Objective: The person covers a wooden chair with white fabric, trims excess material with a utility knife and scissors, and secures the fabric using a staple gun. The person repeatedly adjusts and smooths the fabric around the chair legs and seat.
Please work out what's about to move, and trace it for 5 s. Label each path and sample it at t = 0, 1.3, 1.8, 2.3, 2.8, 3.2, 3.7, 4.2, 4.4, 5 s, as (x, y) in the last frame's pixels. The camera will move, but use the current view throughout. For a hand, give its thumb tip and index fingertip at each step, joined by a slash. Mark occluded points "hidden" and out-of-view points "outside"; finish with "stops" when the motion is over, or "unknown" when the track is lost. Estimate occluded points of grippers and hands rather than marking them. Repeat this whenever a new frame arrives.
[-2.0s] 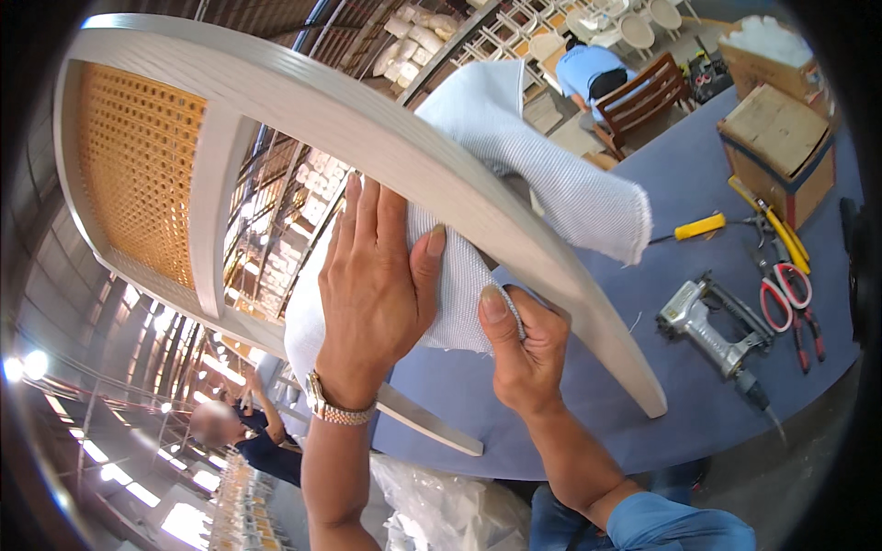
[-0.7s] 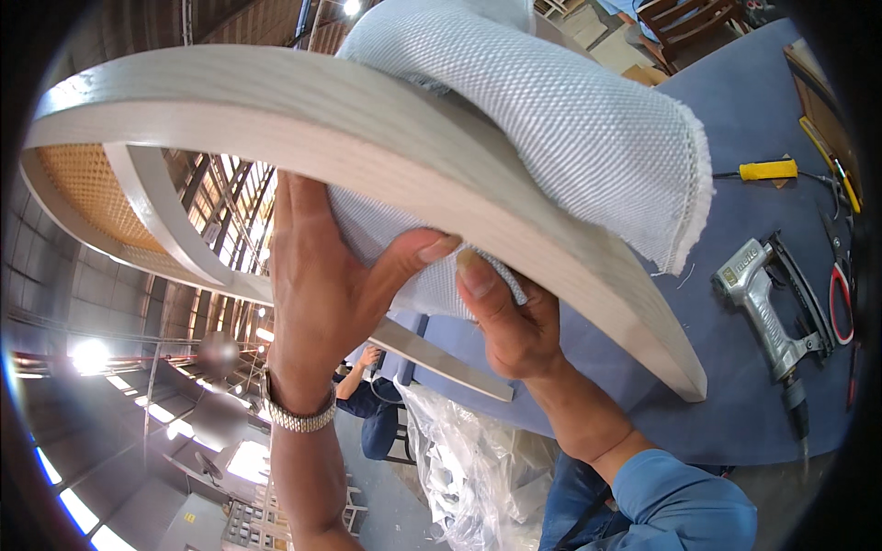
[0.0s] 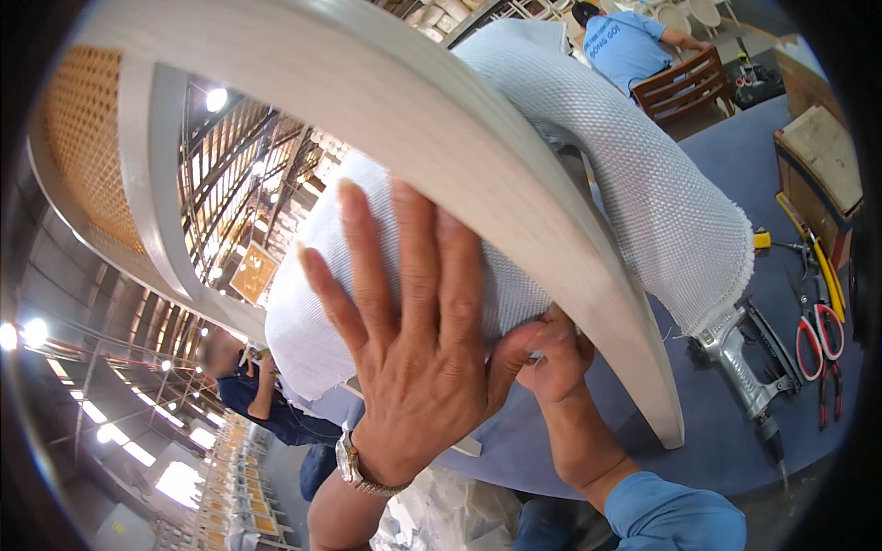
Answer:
white upholstery fabric: (489, 269) (470, 246) (505, 217) (471, 244) (476, 281) (476, 232) (468, 236) (465, 235) (465, 234) (457, 258)
left hand: (546, 328)/(440, 202) (535, 294)/(399, 139) (537, 277)/(413, 123) (484, 224)/(411, 112) (504, 243)/(427, 111) (508, 274)/(428, 111) (508, 278)/(427, 109) (505, 272)/(422, 118) (505, 273)/(419, 127) (525, 301)/(396, 133)
right hand: (528, 329)/(519, 324) (526, 234)/(540, 183) (538, 227)/(546, 168) (551, 294)/(560, 217) (567, 308)/(554, 234) (561, 314)/(547, 256) (519, 324)/(501, 282) (519, 320)/(493, 286) (536, 312)/(510, 276) (517, 316)/(519, 282)

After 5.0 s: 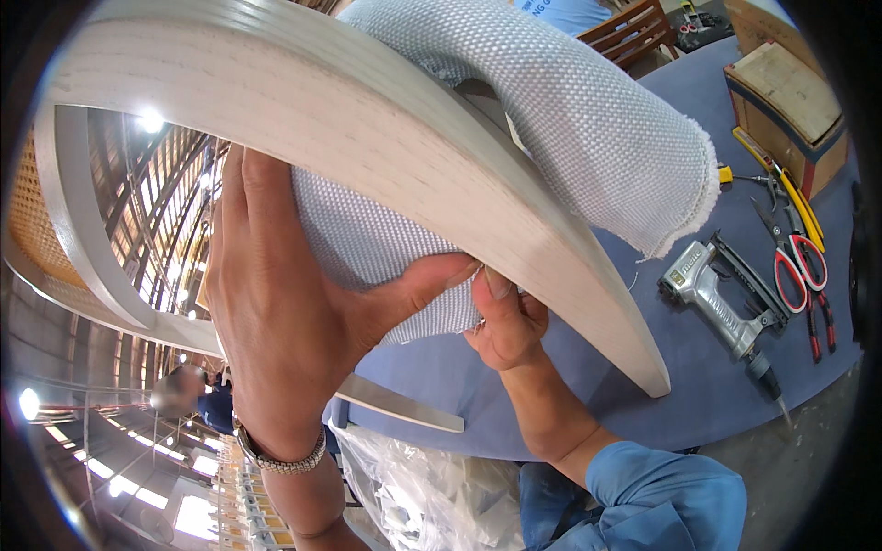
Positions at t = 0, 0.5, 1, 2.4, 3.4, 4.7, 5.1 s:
white upholstery fabric: (372, 234) (406, 200) (425, 184) (287, 271) (362, 232) (382, 210) (387, 228)
silver pneumatic staple gun: (719, 296) (719, 296) (719, 296) (715, 270) (463, 444) (474, 386) (479, 351)
left hand: (457, 269)/(282, 113) (461, 251)/(298, 103) (452, 230)/(279, 96) (486, 197)/(280, 90) (412, 219)/(267, 103) (436, 197)/(254, 104) (410, 224)/(296, 105)
right hand: (455, 286)/(450, 249) (462, 242)/(453, 227) (462, 221)/(458, 206) (725, 314)/(738, 283) (552, 459)/(440, 468) (548, 357)/(487, 336) (534, 349)/(487, 298)

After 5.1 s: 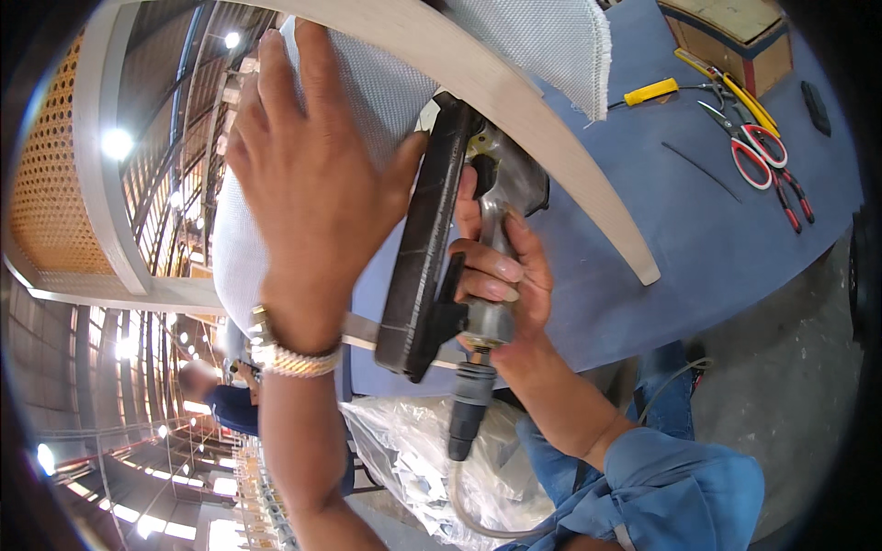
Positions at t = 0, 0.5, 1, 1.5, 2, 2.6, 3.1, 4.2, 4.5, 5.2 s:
wooden chair with cane back: (413, 41) (413, 41) (413, 41) (413, 41) (413, 41) (325, 166) stops
white upholstery fabric: (372, 103) (355, 144) (342, 154) (297, 198) (274, 217) (285, 246) (233, 333) (267, 334) (266, 321) (253, 273)
silver pneumatic staple gun: (466, 234) (443, 226) (502, 310) (781, 271) (719, 203) stops
left hand: (389, 112)/(308, 12) (399, 62)/(342, 2) (355, 31)/outside (443, 143)/(344, 73) (302, 336)/(298, 321) (324, 331)/(348, 310) (255, 402)/(240, 394) (273, 341)/(285, 341) (278, 339)/(287, 329) (278, 341)/(295, 332)
right hand: (514, 207)/(462, 166) (491, 207)/(455, 161) (539, 293)/(482, 268) (774, 277)/(782, 229) (643, 142)/(634, 131) (628, 114)/(617, 113) (293, 333)/(287, 318) (237, 330)/(222, 324) (251, 333)/(232, 315) (226, 231)/(231, 166)

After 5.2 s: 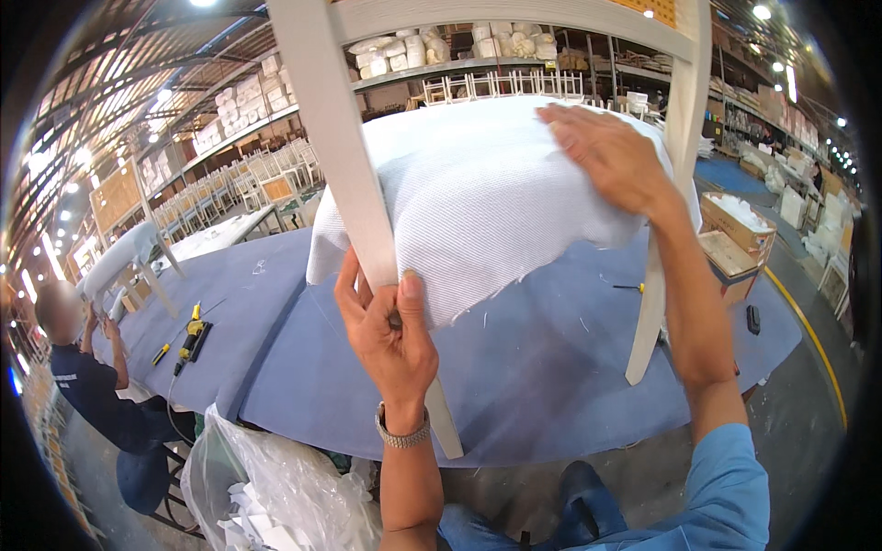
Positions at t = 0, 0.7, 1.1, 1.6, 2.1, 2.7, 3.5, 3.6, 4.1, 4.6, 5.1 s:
white upholstery fabric: (489, 193) (438, 252) (433, 269) (430, 272) (417, 271) (434, 261) (431, 276) (435, 274) (419, 244) (412, 245) (428, 222)
left hand: (415, 280)/(417, 289) (399, 277)/(402, 284) (394, 292)/(394, 293) (332, 348)/(321, 341) (422, 294)/(384, 279) (429, 292)/(432, 247) (408, 309)/(411, 292) (412, 312)/(406, 292) (422, 304)/(411, 290) (412, 305)/(401, 293) (405, 270)/(423, 230)
right hand: (548, 147)/(545, 119) (377, 242)/(379, 153) (379, 269)/(358, 169) (369, 275)/(350, 172) (369, 272)/(358, 174) (377, 281)/(364, 172) (407, 284)/(352, 168) (407, 282)/(361, 167) (415, 276)/(366, 169) (413, 293)/(355, 187) (405, 277)/(349, 170)

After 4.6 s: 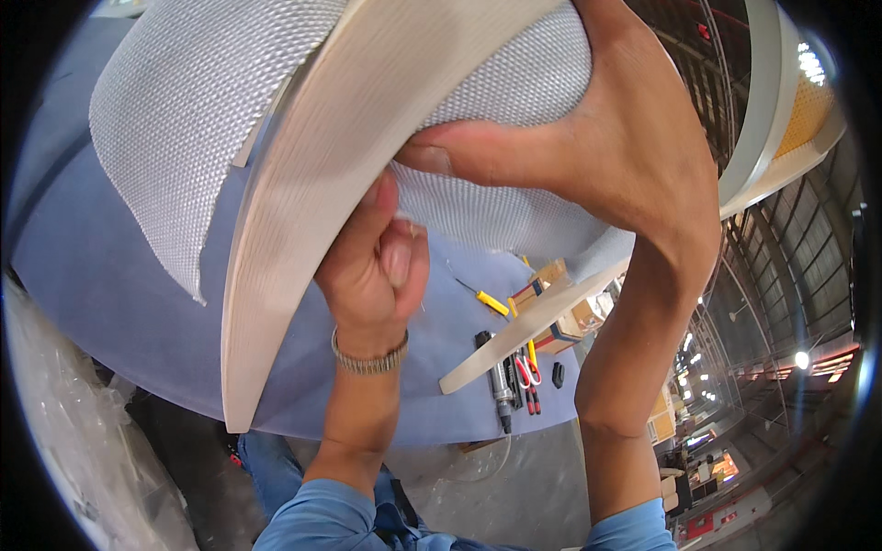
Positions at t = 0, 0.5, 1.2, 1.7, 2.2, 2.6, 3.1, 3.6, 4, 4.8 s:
white upholstery fabric: (489, 110) (440, 103) (458, 107) (417, 121) (417, 125) (426, 117) (432, 115) (429, 118) (426, 114) (431, 122)
silver pneumatic staple gun: (500, 383) (500, 383) (500, 383) (500, 383) (506, 369) (509, 364) (511, 358) (576, 408) (521, 391) (437, 326)
left hand: (356, 191)/(363, 161) (333, 129)/(382, 97) (297, 118)/(341, 91) (280, 72)/(325, 64) (252, 101)/(312, 68) (246, 124)/(317, 82) (251, 103)/(332, 71) (270, 92)/(337, 75) (268, 98)/(335, 80) (263, 194)/(351, 143)
right hand: (438, 182)/outside (426, 143)/outside (343, 304)/(406, 153) (490, 396)/(466, 390) (521, 378)/(499, 366) (522, 365)/(507, 361) (483, 368)/(490, 360) (556, 396)/(568, 381) (474, 391)/(502, 339) (326, 348)/(365, 330)

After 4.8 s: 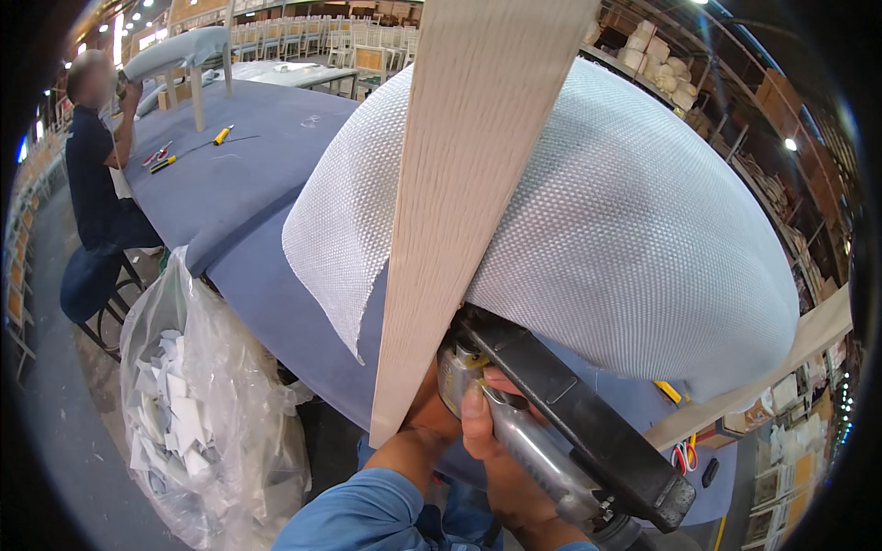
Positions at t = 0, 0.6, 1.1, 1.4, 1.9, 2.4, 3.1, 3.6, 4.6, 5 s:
wooden chair with cane back: (579, 214) (579, 214) (579, 214) (579, 214) (579, 214) (587, 219) (578, 137) (602, 158) (619, 207) (619, 207)
white upholstery fabric: (593, 227) (582, 219) (581, 202) (594, 219) (625, 230) (621, 242) (598, 132) (621, 180) (645, 228) (685, 237)
silver pneumatic staple gun: (558, 420) (547, 413) (628, 510) (688, 525) (655, 479) (637, 463) stops
left hand: (437, 307)/(509, 266) (431, 318)/(497, 267) (431, 243)/(488, 203) (436, 277)/(482, 244) (330, 362)/(321, 315) (344, 337)/(362, 284) (428, 259)/(434, 259) (510, 428)/(483, 409) (555, 460)/(539, 435) (607, 392)/(625, 365)
right hand: (473, 415)/(502, 411) (455, 379)/(461, 379) (585, 502)/(615, 469) (698, 515)/(709, 488) (660, 460)/(651, 451) (627, 440)/(654, 427) (636, 317)/(647, 319) (632, 307)/(642, 302) unknown

